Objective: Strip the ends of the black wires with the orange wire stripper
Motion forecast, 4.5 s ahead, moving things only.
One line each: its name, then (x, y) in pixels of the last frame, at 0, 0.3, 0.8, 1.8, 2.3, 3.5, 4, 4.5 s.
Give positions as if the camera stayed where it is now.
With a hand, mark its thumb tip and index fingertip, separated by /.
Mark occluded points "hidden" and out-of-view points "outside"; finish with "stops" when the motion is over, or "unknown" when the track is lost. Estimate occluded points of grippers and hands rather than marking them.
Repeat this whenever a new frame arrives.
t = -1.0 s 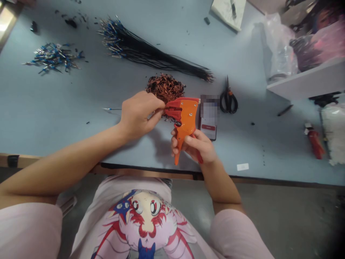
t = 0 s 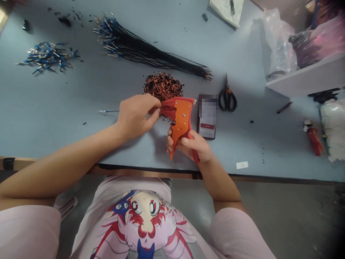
orange wire stripper: (181, 122) (201, 114) (156, 148) (172, 140) stops
black wire with blue terminal: (114, 112) (101, 110) (124, 80) (116, 108) (123, 114) (112, 101) (115, 107) (123, 119)
left hand: (157, 109)/(158, 111) (145, 92)/(144, 92) (133, 79)/(133, 81) (165, 120)/(168, 121) (171, 130)/(161, 133) (159, 115)/(156, 119) (161, 112)/(162, 115) (170, 126)/(168, 127)
right hand: (183, 140)/(170, 133) (195, 129)/(184, 119) (152, 152)/(152, 136) (174, 125)/(168, 124) (171, 130)/(168, 134) (190, 126)/(186, 131) (187, 121)/(180, 111) (180, 126)/(177, 130)

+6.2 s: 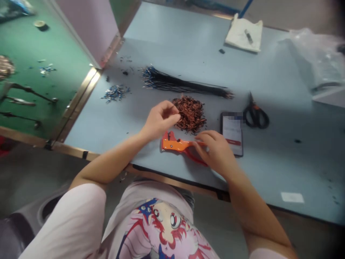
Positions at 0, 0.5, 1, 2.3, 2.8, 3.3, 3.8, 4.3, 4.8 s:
orange wire stripper: (182, 146) (183, 147) (198, 139) (202, 129) (202, 131) (200, 133) (201, 134) (200, 130) (208, 121)
black wire with blue terminal: (150, 129) (143, 125) (135, 123) (148, 122) (153, 127) (156, 129) (157, 129) (156, 128) (145, 122)
left hand: (180, 116)/(175, 116) (177, 111)/(179, 114) (165, 99)/(167, 95) (178, 116)/(179, 117) (185, 128)/(185, 131) (186, 131)/(193, 133) (186, 131)/(194, 133) (186, 129)/(192, 130) (175, 117)/(180, 116)
right hand: (195, 142)/(195, 140) (191, 157)/(191, 142) (200, 150)/(198, 138) (214, 130)/(191, 140) (213, 131)/(189, 142) (212, 134)/(187, 144) (211, 131)/(194, 147) (206, 129)/(195, 144) (227, 121)/(199, 131)

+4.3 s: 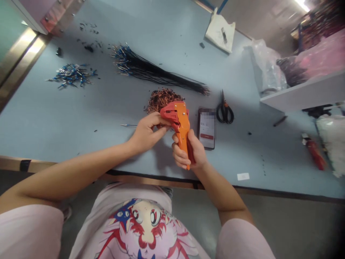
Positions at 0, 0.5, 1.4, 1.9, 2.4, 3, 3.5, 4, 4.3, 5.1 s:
orange wire stripper: (182, 128) (190, 120) (190, 121) (196, 122) (185, 125) (185, 128) (184, 129) (183, 130) (184, 128) (186, 129)
black wire with blue terminal: (133, 125) (119, 118) (122, 120) (123, 120) (120, 118) (122, 120) (122, 118) (122, 119) (123, 125) (163, 115)
left hand: (167, 126)/(173, 127) (155, 112)/(160, 112) (157, 114)/(158, 115) (155, 111)/(157, 112) (158, 111)/(159, 115) (161, 112)/(162, 114) (161, 115)/(162, 118) (160, 116)/(160, 120) (159, 117)/(160, 122) (161, 115)/(163, 120)
right hand: (187, 127)/(176, 142) (207, 119)/(180, 128) (196, 130)/(182, 127) (184, 143)/(180, 128) (180, 142)/(173, 134) (182, 143)/(173, 138) (181, 142)/(173, 141) (179, 143)/(175, 145) (181, 138)/(182, 149) (190, 142)/(171, 140)

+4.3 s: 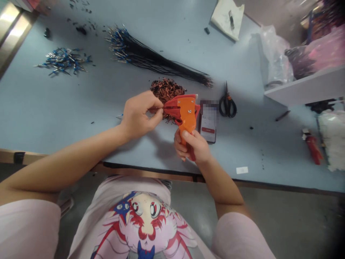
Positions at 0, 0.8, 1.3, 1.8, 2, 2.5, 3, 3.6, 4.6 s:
orange wire stripper: (186, 120) (187, 121) (188, 121) (188, 122) (188, 122) (187, 123) (187, 121) (196, 117) (222, 107)
black wire with blue terminal: (121, 117) (164, 105) (164, 105) (165, 107) (165, 106) (164, 108) (164, 109) (117, 114) (117, 111)
left hand: (159, 108)/(160, 113) (162, 106)/(163, 111) (162, 105)/(165, 109) (163, 107)/(164, 110) (163, 107)/(164, 110) (162, 108)/(163, 112) (160, 109)/(161, 114) (159, 108)/(160, 110) (161, 117)/(159, 122)
right hand: (182, 131)/(183, 143) (192, 135)/(171, 133) (187, 135)/(171, 132) (181, 140)/(172, 136) (180, 140)/(173, 136) (181, 139)/(174, 138) (182, 131)/(180, 140) (200, 128)/(181, 126) (193, 123)/(199, 119)

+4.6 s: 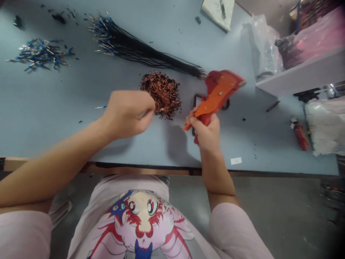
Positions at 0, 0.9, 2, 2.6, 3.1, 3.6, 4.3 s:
orange wire stripper: (215, 99) (186, 107) (182, 116) (180, 116) (195, 109) (199, 108) (214, 99)
black wire with blue terminal: (104, 107) (154, 104) (160, 101) (157, 102) (141, 105) (170, 128) (136, 71)
left hand: (152, 112)/(152, 117) (152, 104)/(151, 108) (155, 101)/(156, 103) (153, 103)/(153, 108) (154, 102)/(154, 107) (167, 126)/(162, 131) (133, 79)/(134, 82)
right hand: (186, 117)/(192, 113) (180, 122)/(178, 114) (181, 130)/(169, 131) (176, 128)/(176, 135) (189, 133)/(177, 122) (174, 128)/(179, 123) (188, 118)/(192, 112)

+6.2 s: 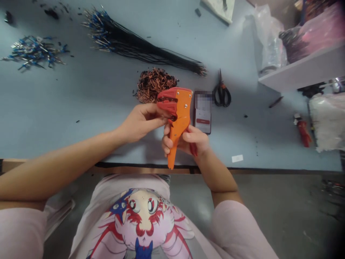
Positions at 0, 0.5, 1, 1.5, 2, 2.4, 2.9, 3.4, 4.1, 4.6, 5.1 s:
orange wire stripper: (180, 119) (179, 120) (179, 121) (178, 119) (190, 107) (188, 107) (188, 107) (186, 114) (182, 116) (178, 118) (179, 119)
black wire with blue terminal: (168, 119) (168, 120) (166, 121) (165, 120) (153, 112) (145, 106) (132, 91) (154, 94) (158, 98) (156, 100) (157, 102)
left hand: (173, 122)/(171, 118) (172, 123)/(172, 120) (169, 123)/(172, 122) (168, 121)/(171, 119) (151, 108)/(153, 84) (150, 109)/(148, 104) (133, 91)/(131, 93) (148, 98)/(151, 98) (153, 100)/(155, 101) (154, 103)/(158, 106) (153, 105)/(155, 108)
right hand: (184, 135)/(166, 133) (186, 135)/(168, 136) (185, 136)/(171, 138) (178, 129)/(174, 137) (194, 115)/(177, 121) (183, 114)/(176, 116) (182, 114)/(176, 116) (179, 133)/(172, 125) (173, 132)/(170, 128) (169, 135)/(167, 132) (170, 133)/(169, 134)

